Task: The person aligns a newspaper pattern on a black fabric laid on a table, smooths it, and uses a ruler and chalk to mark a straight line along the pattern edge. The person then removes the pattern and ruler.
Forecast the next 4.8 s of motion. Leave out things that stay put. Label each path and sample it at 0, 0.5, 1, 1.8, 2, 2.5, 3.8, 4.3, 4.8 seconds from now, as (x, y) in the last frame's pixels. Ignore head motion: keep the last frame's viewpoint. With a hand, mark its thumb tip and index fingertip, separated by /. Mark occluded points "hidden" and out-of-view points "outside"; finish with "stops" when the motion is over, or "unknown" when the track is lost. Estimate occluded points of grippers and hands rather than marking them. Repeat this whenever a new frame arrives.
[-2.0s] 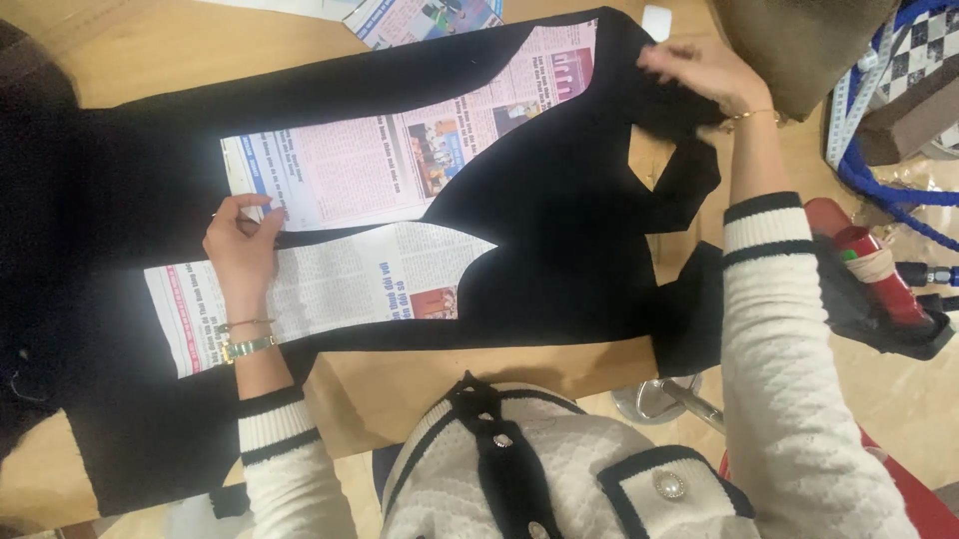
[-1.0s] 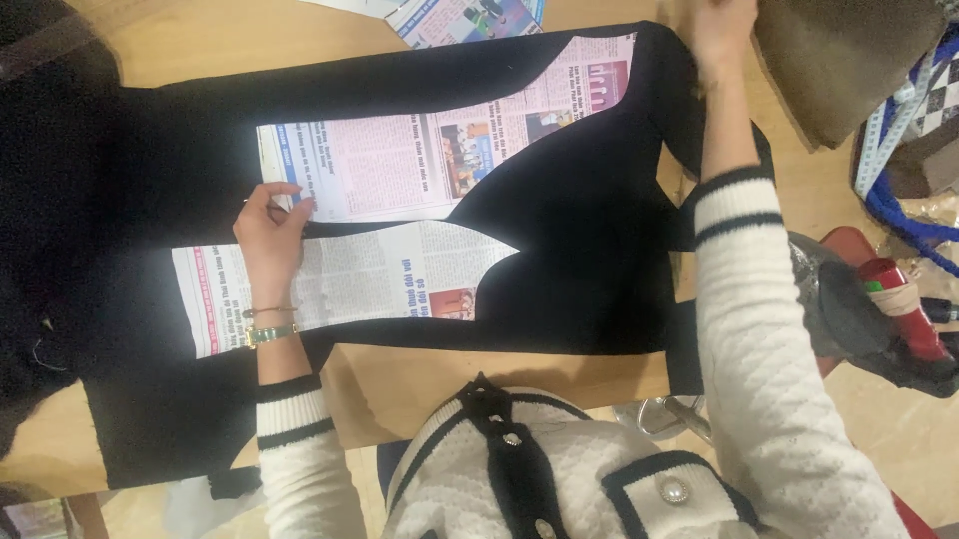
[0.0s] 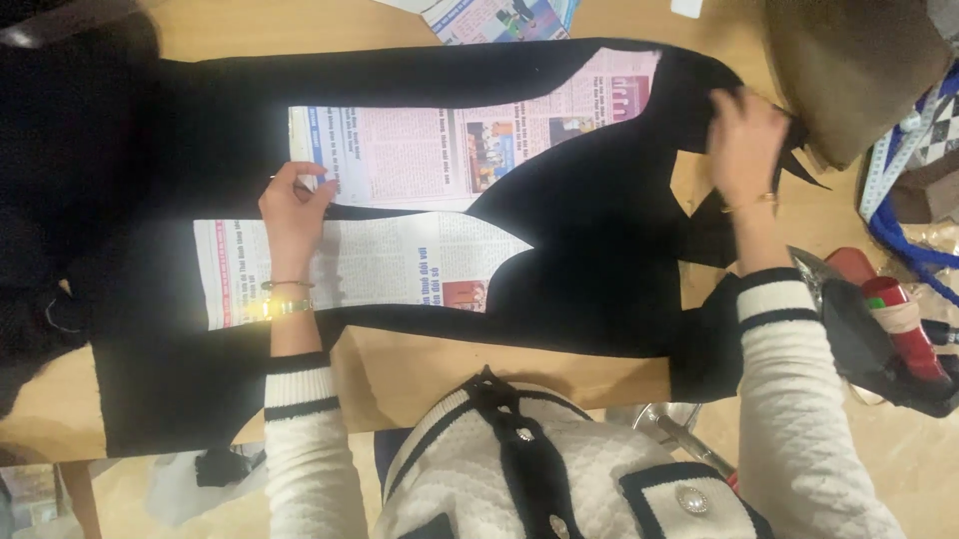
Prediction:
small newspaper pattern piece with red heading: hidden hidden hidden hidden hidden outside (638, 129) (623, 117) (620, 125)
left hand: (334, 182)/(326, 173) (334, 182)/(325, 173) (330, 188)/(324, 179) (322, 170)/(322, 159) (321, 165)/(320, 155) (328, 175)/(323, 164) stops
right hand: (726, 118)/(716, 88) (793, 93)/(781, 86) (685, 74)/(683, 52) unknown

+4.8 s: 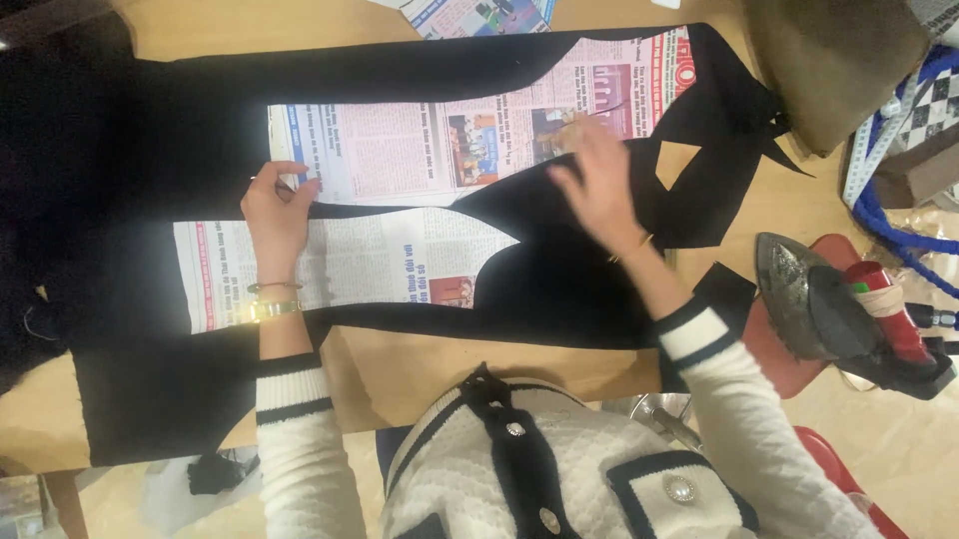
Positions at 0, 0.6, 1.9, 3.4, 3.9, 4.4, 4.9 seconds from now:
small black fabric scrap: (707, 202) (707, 202) (735, 206) stops
left hand: (316, 183)/(307, 169) (313, 186)/(302, 171) (465, 292)/(468, 278) (447, 226)/(418, 185) stops
right hand: (547, 163)/(556, 136) (477, 236)/(469, 203) (806, 218)/(834, 181) (509, 203)/(508, 168) stops

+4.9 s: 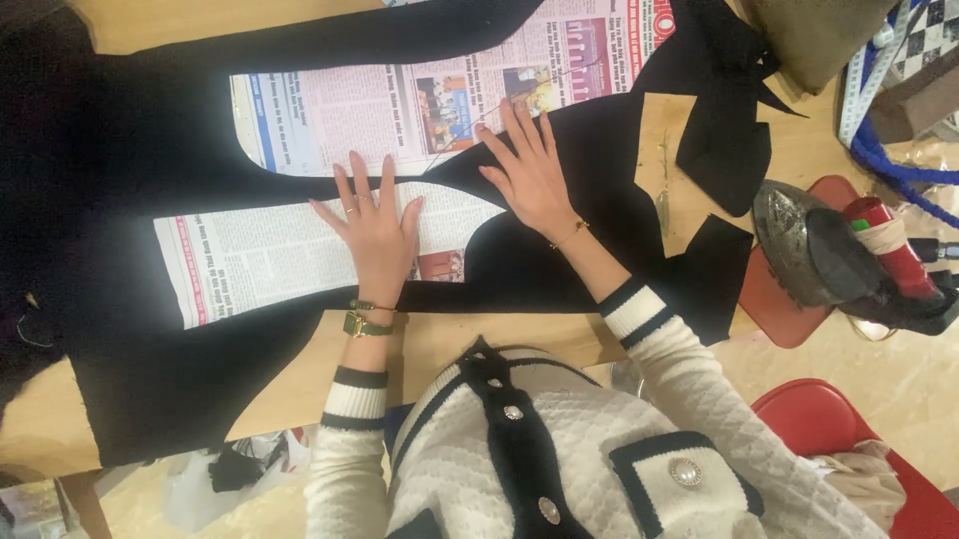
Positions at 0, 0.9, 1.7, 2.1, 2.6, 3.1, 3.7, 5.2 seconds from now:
newspaper pattern piece with red star on one side: (325, 247) (325, 247) (323, 240) (410, 242) (463, 228) (456, 214) (451, 219) (450, 243)
left hand: (422, 193)/(391, 156) (453, 347)/(455, 321) (189, 301)/(126, 296) (245, 286)/(230, 290) (340, 273)/(303, 252) (330, 251)/(291, 231) (326, 253)/(294, 231) (340, 291)/(338, 287)
right hand: (478, 168)/(474, 126) (603, 292)/(611, 261) (457, 217)/(475, 178) (554, 228)/(561, 215) (601, 185)/(608, 178) (602, 173)/(617, 157) (516, 239)/(529, 205) (579, 249)/(573, 248)

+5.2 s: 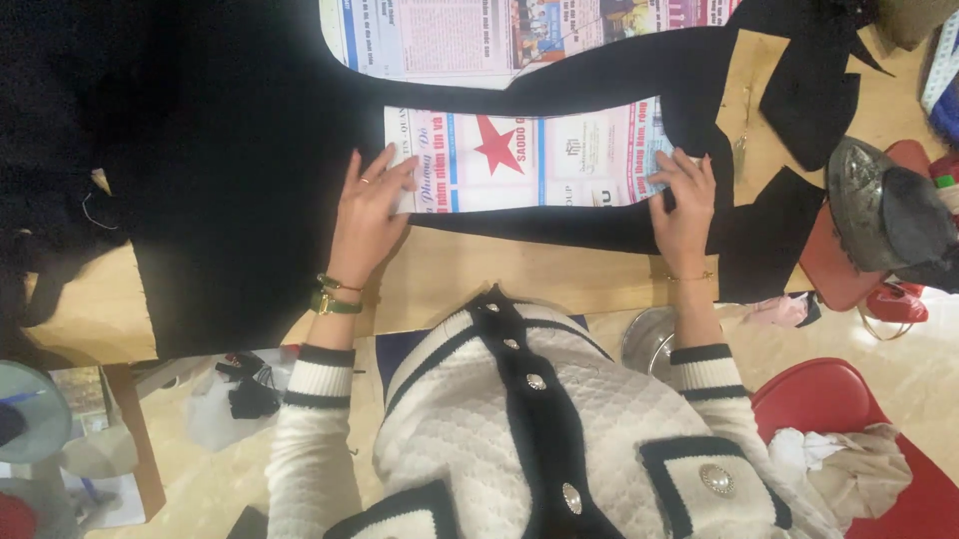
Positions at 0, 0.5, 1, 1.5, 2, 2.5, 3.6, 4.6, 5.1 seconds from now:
newspaper pattern piece with red star on one side: (532, 162) (539, 151) (545, 151) (546, 152) (548, 151) stops
left hand: (416, 200)/(417, 193) (446, 197)/(435, 156) (403, 168)/(416, 153) (397, 167)/(413, 153) (395, 164)/(413, 152) (393, 161)/(416, 148) (397, 162)/(416, 148) (388, 157)/(423, 154) (403, 161)/(421, 148)
right hand: (655, 186)/(652, 182) (630, 189)/(645, 155) (634, 180)/(651, 154) (642, 178)/(654, 158) (643, 176)/(654, 156) (645, 174)/(661, 151) (658, 169)/(667, 153) stops

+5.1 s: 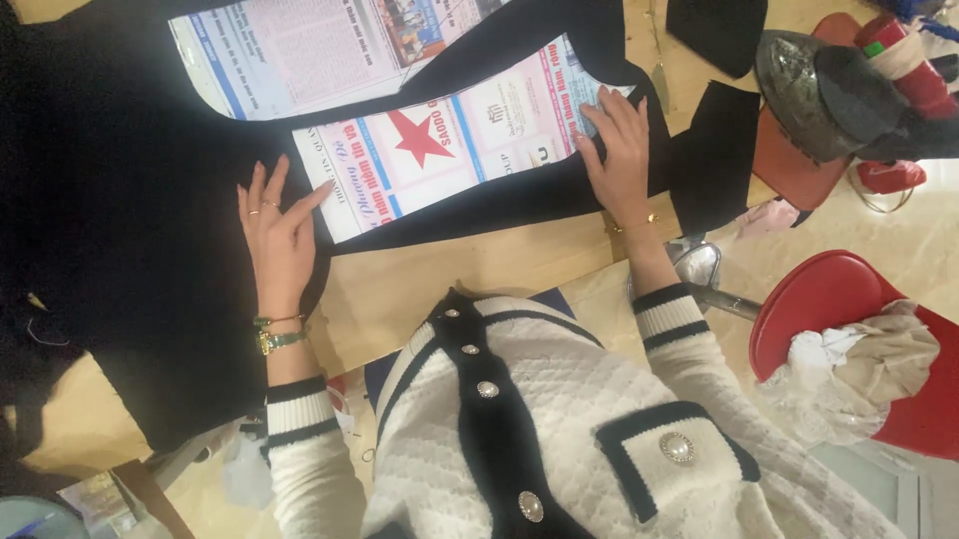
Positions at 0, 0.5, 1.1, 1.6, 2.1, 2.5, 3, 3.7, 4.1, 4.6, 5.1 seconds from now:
newspaper pattern piece with red star on one side: (457, 141) (463, 140) (478, 138) (474, 139) (475, 137) (477, 138) (467, 144) stops
left hand: (317, 202)/(330, 184) (317, 203)/(330, 185) (313, 233)/(317, 206) (454, 257)/(439, 214) (438, 249)/(415, 209) (435, 248)/(416, 209) (443, 252)/(420, 209) (484, 274)/(481, 244) (508, 274)/(510, 253) (479, 279)/(468, 265) (480, 278)/(458, 249)
right hand: (573, 131)/(583, 105) (579, 133)/(584, 111) (576, 139)/(581, 115) (571, 140)/(578, 115) (572, 139)/(578, 113) (577, 137)/(583, 114) (578, 137)/(589, 110) (572, 168)/(572, 142) (541, 180)/(535, 153) (512, 245)/(498, 218) (491, 233)/(493, 230)

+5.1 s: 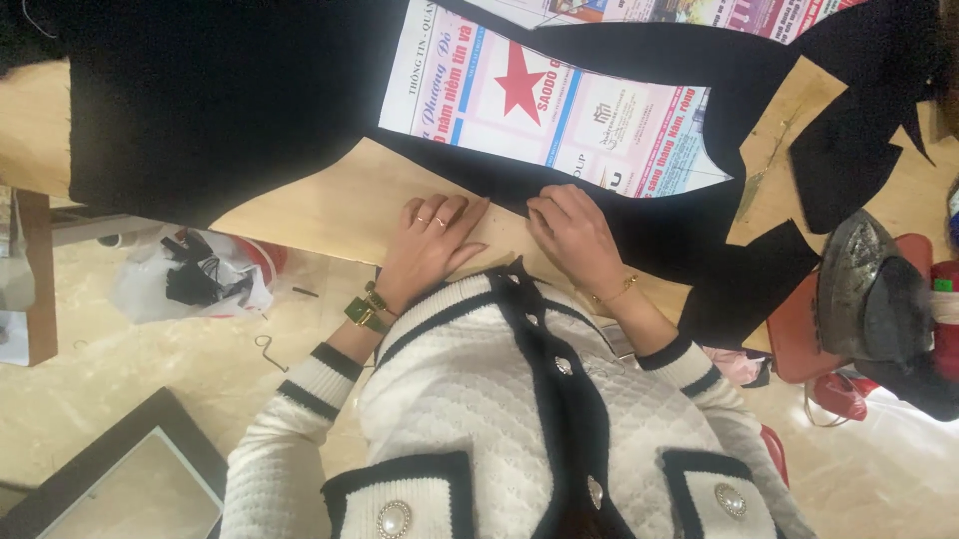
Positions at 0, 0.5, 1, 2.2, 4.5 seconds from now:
large pink newspaper pattern piece: (536, 12) (536, 12) (536, 12) outside outside
left hand: (488, 244)/(486, 205) (490, 244)/(490, 208) (494, 241)/(492, 197) (487, 228)/(486, 194) (402, 182)/(385, 155)
right hand: (528, 210)/(531, 208) (528, 210)/(530, 211) (535, 207)/(531, 195) outside unknown

